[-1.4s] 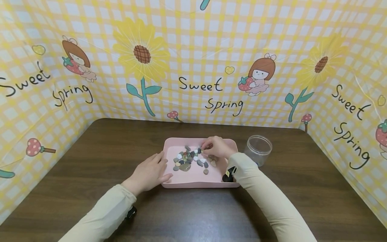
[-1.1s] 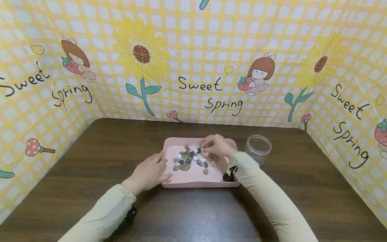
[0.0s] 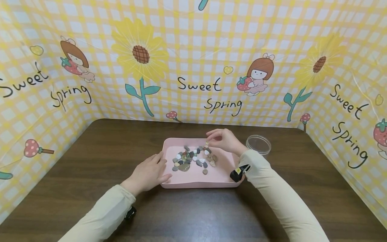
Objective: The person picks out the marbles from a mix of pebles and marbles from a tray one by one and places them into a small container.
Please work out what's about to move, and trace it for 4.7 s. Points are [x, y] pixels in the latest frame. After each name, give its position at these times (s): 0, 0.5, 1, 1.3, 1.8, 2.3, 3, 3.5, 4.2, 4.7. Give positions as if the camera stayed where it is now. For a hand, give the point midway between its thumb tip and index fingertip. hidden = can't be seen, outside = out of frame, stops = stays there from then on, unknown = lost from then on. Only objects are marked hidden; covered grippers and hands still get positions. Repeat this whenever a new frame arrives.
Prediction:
yellowish glass marble: [207, 143] [212, 140] [220, 140] [225, 140] [233, 139] [239, 140] [248, 141] [252, 141] [255, 143] hidden
right hand: [201, 142] [205, 141] [213, 140] [218, 139] [225, 139] [232, 139] [241, 140] [245, 140] [248, 142] [247, 145]

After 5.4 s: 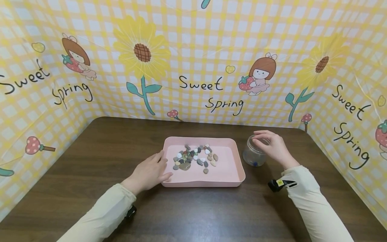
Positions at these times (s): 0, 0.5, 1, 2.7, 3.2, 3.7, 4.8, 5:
right hand: [245, 139] [229, 138] [215, 136] [199, 145] [199, 146] stops

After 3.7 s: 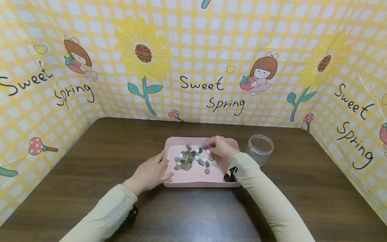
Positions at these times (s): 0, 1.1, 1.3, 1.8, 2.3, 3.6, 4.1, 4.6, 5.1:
dark reddish glass marble: hidden [206, 149] [206, 149] [205, 148] [204, 149] [206, 142] [208, 141] [212, 140] [221, 138]
right hand: [200, 147] [199, 149] [199, 149] [199, 149] [197, 149] [200, 141] [201, 140] [205, 139] [214, 138]

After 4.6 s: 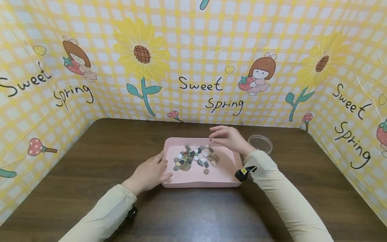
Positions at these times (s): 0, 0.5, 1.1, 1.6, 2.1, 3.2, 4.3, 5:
dark reddish glass marble: [211, 140] [220, 138] [235, 138] [247, 139] [255, 140] hidden hidden hidden
right hand: [204, 139] [213, 138] [226, 137] [239, 138] [248, 139] [258, 141] [234, 132] [207, 135]

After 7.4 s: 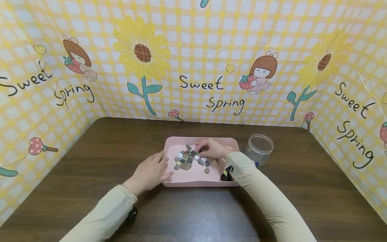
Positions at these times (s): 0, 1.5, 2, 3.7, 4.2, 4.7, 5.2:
pale green glass marble: [198, 153] [200, 146] [202, 144] [223, 139] [234, 137] [242, 138] [249, 137]
right hand: [191, 153] [194, 145] [196, 143] [217, 138] [227, 138] [235, 137] [241, 136]

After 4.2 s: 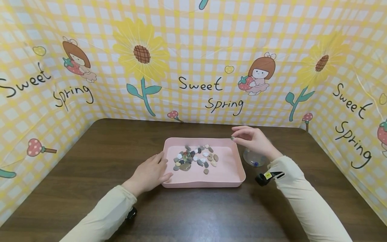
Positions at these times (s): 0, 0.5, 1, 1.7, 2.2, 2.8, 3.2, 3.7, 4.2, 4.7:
pale green glass marble: [233, 138] [241, 138] [248, 138] [257, 137] [259, 139] [261, 141] hidden hidden hidden hidden
right hand: [226, 138] [234, 138] [240, 137] [249, 135] [252, 137] [254, 138] [255, 138] [257, 138] [256, 132] [238, 130]

